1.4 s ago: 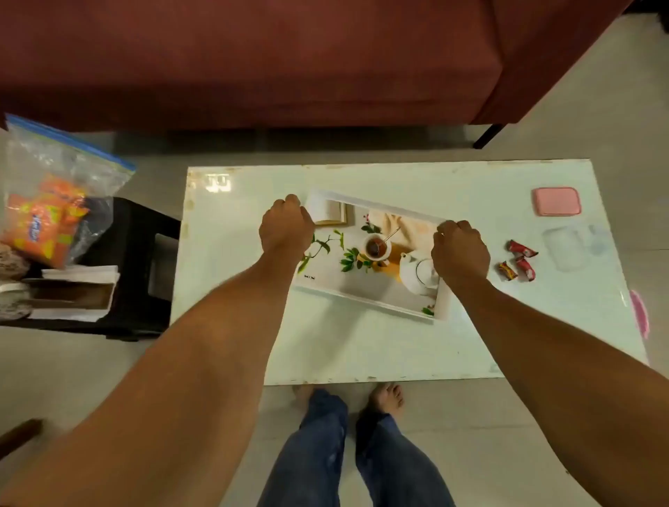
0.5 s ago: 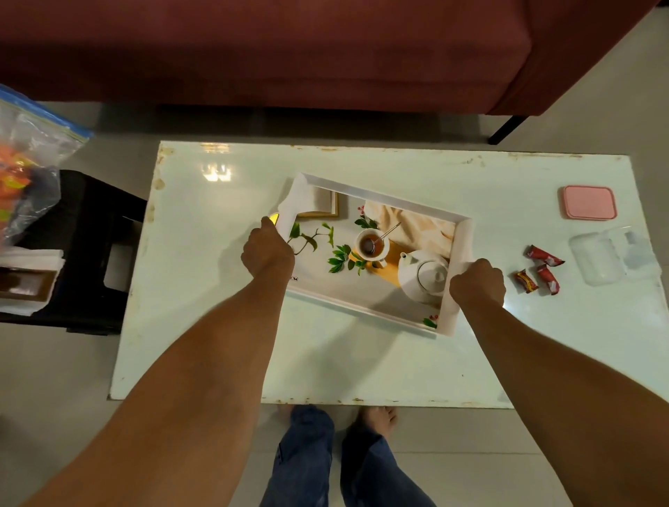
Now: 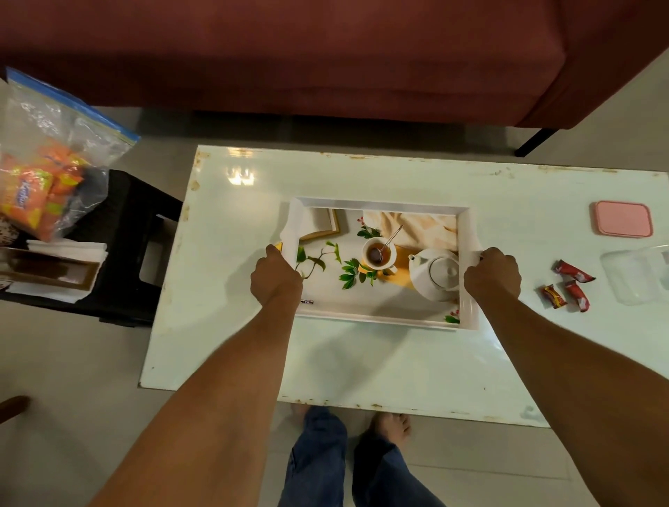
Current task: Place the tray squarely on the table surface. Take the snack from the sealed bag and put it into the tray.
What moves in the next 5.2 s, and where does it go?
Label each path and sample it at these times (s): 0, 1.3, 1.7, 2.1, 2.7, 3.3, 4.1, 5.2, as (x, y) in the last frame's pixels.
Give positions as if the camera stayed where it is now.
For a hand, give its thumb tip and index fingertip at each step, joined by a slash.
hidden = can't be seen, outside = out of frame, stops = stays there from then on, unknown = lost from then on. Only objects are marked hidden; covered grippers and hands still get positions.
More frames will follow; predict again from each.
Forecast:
clear zip bag with blue seal: (57, 157) (52, 143) (103, 155) (114, 158) (83, 147) outside hidden outside
left hand: (287, 271)/(274, 258) outside outside (17, 157)/(18, 150) outside unknown
right hand: (469, 274)/(485, 261) (1, 101)/(18, 113) (91, 151)/(123, 151) (108, 124)/(140, 125) outside/(4, 80) unknown

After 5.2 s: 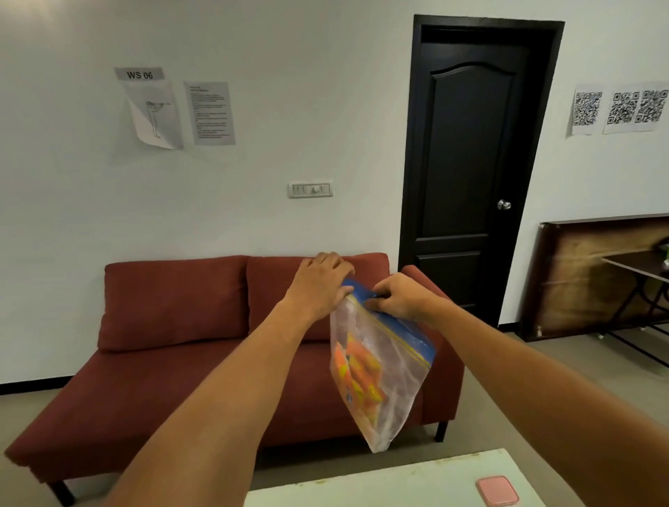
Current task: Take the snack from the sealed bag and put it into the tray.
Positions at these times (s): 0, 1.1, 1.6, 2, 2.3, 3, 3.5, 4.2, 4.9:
clear zip bag with blue seal: (374, 361) (359, 391) (343, 405) (341, 404) (343, 420) (303, 465) (292, 488) (323, 478) (308, 476)
orange snack packet: hidden hidden hidden hidden hidden (372, 420) outside outside outside
left hand: (351, 284)/(349, 270) (340, 322)/(339, 337) (328, 345)/(325, 365) (316, 352)/(317, 367) (313, 368)/(311, 385) (269, 413)/(271, 428) (248, 462)/(250, 481) (290, 442)/(289, 461) (270, 443)/(273, 462)
right hand: (368, 304)/(379, 313) (364, 318)/(371, 318) unknown

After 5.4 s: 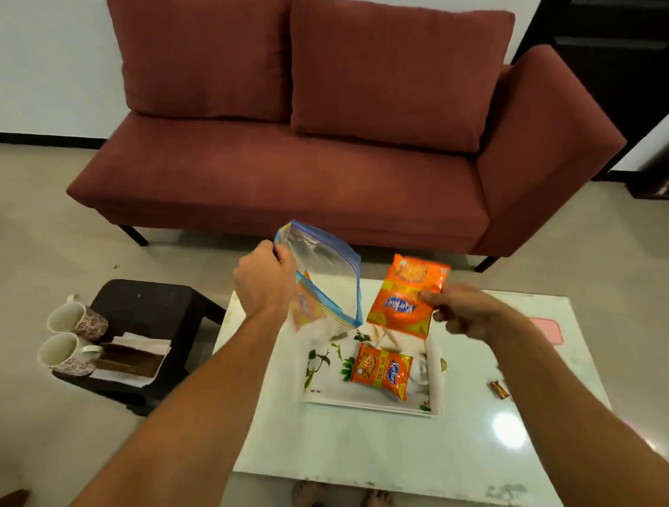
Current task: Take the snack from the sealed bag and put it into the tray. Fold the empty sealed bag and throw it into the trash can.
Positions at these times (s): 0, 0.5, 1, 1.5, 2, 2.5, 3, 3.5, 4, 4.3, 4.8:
clear zip bag with blue seal: (322, 280) (334, 304) (371, 277) (341, 279) (321, 276) (322, 300) (352, 257) (437, 26) outside outside outside
orange snack packet: (409, 295) (362, 368) (362, 368) (362, 368) (362, 368) (362, 368) (362, 368) hidden hidden hidden hidden
orange snack packet: (307, 301) (321, 312) (349, 289) (333, 254) (420, 270) (347, 355) (347, 355) hidden hidden hidden hidden
left hand: (273, 246)/(276, 266) (289, 266)/(291, 286) (326, 239)/(323, 261) (296, 239)/(298, 262) (271, 248)/(274, 270) (280, 258)/(276, 280) (354, 161)/(365, 181) outside/(345, 38) outside outside outside
right hand: (421, 298)/(422, 304) (415, 313)/(416, 309) (361, 275)/(358, 281) (334, 255)/(341, 255) (434, 271)/(441, 277) (400, 353)/(405, 357) (386, 248)/(367, 221) outside outside outside outside

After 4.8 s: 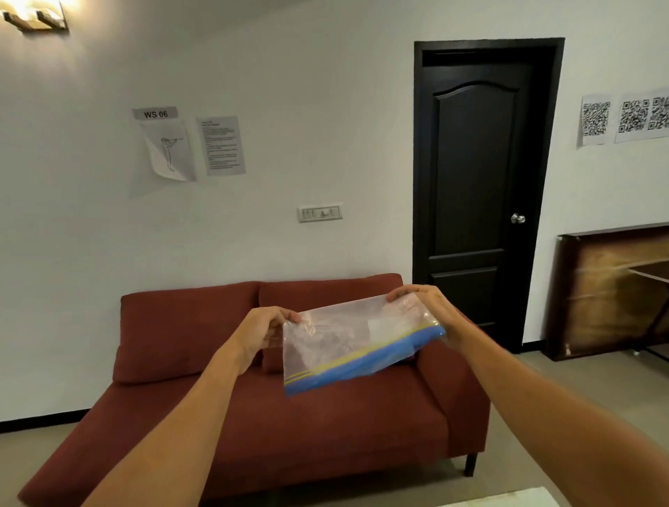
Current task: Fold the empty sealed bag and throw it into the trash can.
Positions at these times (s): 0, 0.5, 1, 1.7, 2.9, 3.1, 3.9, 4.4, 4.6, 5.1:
clear zip bag with blue seal: (359, 340) (341, 330) (325, 297) (341, 319) (333, 319) (347, 320) (544, 365) outside outside outside
left hand: (284, 324)/(301, 323) (286, 318)/(268, 299) (326, 296)/(328, 299) (322, 307)/(327, 308) (335, 325)/(327, 307) (347, 328)/(337, 308) (518, 385)/(508, 382) outside outside outside
right hand: (408, 300)/(388, 302) (386, 307)/(386, 293) (323, 353)/(321, 348) (353, 308)/(352, 302) (375, 288)/(365, 297) (357, 329)/(356, 314) (581, 388)/(582, 393) outside outside outside

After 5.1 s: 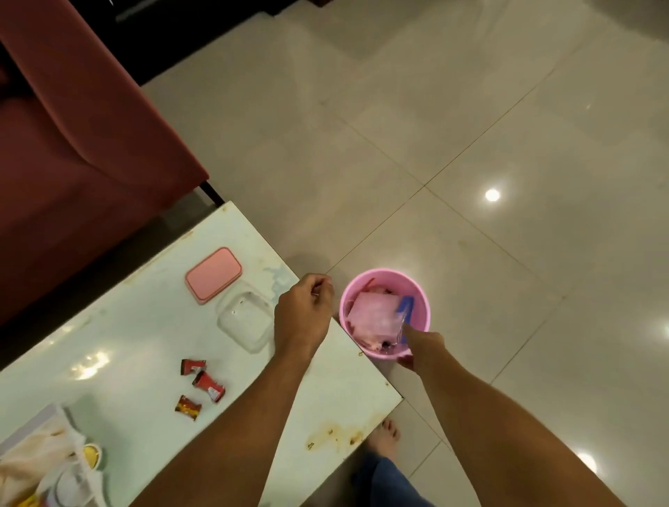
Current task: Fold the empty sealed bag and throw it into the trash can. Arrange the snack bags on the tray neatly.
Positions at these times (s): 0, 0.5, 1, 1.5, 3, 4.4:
orange snack packet: outside outside outside outside outside (7, 465)
left hand: (326, 284)/(331, 285) outside unknown
right hand: (397, 330)/(406, 342) (144, 255)/(147, 267) unknown

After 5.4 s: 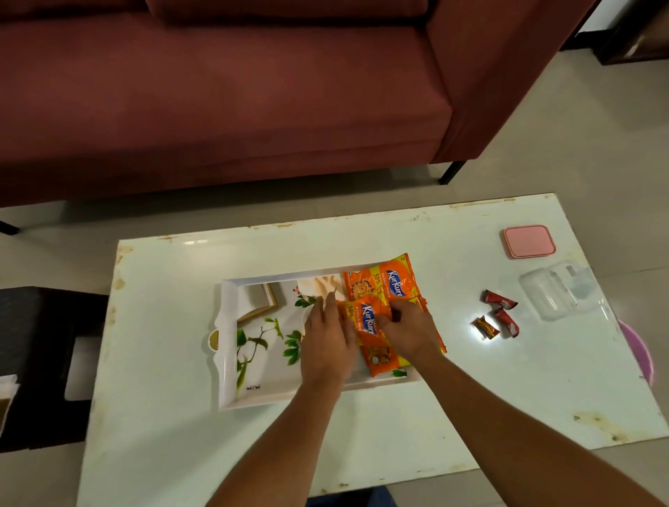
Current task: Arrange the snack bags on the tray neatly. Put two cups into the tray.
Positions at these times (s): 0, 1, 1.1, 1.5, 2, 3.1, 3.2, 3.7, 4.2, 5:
white floral mug: outside outside outside outside outside outside outside (192, 265) (301, 290) (305, 295)
white floral mug: outside outside outside outside outside outside outside (118, 328) (244, 344) (276, 351)
left hand: (349, 317)/(332, 295) (42, 243)/(26, 224) outside outside outside outside outside (141, 331)/(101, 314) (267, 352)/(234, 327) (300, 349)/(260, 335)
right hand: (374, 312)/(380, 314) (105, 175)/(113, 178) outside outside outside outside outside (137, 273)/(197, 246) (268, 288)/(318, 269) (273, 293)/(328, 272)

